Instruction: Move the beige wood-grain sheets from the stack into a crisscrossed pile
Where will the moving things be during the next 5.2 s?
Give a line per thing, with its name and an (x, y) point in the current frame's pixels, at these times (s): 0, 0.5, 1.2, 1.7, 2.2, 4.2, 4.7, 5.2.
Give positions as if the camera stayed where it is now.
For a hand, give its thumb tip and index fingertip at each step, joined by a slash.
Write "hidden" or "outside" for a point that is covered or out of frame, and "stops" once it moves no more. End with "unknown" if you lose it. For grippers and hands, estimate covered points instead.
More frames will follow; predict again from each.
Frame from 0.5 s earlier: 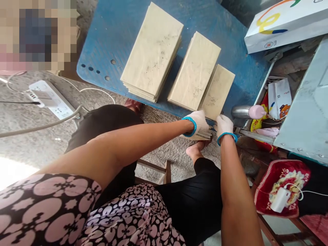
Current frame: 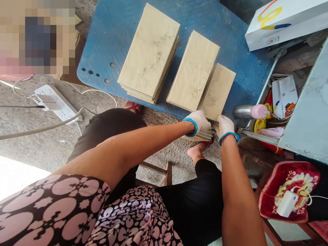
bunch of beige wood-grain sheets: (219, 91) (221, 91) (228, 90) (233, 107) (206, 131) (197, 133) hidden hidden
bunch of beige wood-grain sheets: hidden hidden (200, 81) (200, 81) (200, 81) (200, 81) (200, 81) (217, 93)
left hand: (209, 126)/(206, 114) (219, 124)/(211, 114) (225, 118)/(219, 111) (234, 106)/(228, 102) (204, 137)/(203, 135) unknown
right hand: (217, 118)/(215, 116) (224, 112)/(223, 114) (239, 111)/(234, 108) (240, 148)/(236, 137) (232, 154)/(245, 143) (211, 136)/(211, 135) unknown

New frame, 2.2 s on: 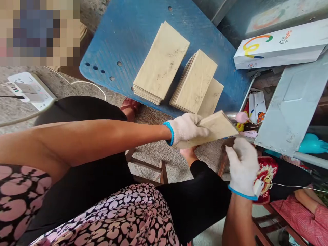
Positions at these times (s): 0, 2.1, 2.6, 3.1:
bunch of beige wood-grain sheets: (211, 129) (194, 133) hidden hidden
bunch of beige wood-grain sheets: (212, 97) (212, 97) (212, 97) (217, 101)
right hand: (225, 148)/(234, 140) (205, 135)/(204, 135) unknown

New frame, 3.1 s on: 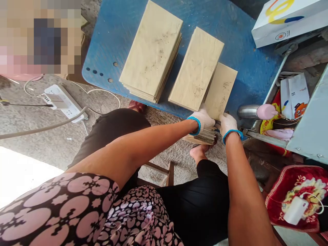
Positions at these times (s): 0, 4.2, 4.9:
right hand: (219, 116)/(217, 116) (218, 122)/(225, 120) (199, 111)/(221, 108)

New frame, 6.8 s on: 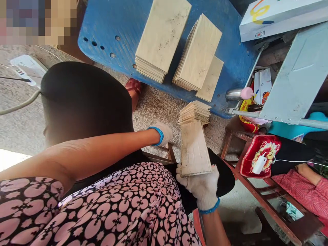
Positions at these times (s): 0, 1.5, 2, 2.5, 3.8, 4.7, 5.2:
bunch of beige wood-grain sheets: (194, 148) (197, 123) (195, 118) hidden hidden hidden hidden
bunch of beige wood-grain sheets: (211, 79) (211, 79) (211, 79) (211, 79) hidden (193, 140) (197, 124)
left hand: (162, 142)/(167, 139) (164, 142)/(169, 139) (166, 143)/(169, 140) (166, 142)/(168, 141) (168, 144)/(170, 142) (165, 141)/(168, 140) (168, 141)/(170, 139)
right hand: (211, 164)/(190, 157) (204, 122)/(196, 117) (203, 117)/(196, 119) (208, 98)/(218, 97) unknown

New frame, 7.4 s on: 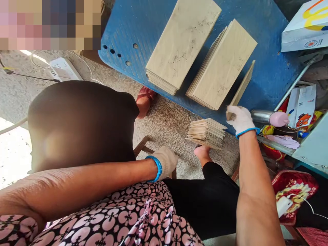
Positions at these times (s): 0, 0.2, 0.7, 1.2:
bunch of beige wood-grain sheets: (241, 89) (248, 93) (233, 168) (195, 185)
right hand: (231, 106)/(233, 109) (246, 107)/(239, 108) (251, 199)/(225, 170) (214, 193)/(197, 177)

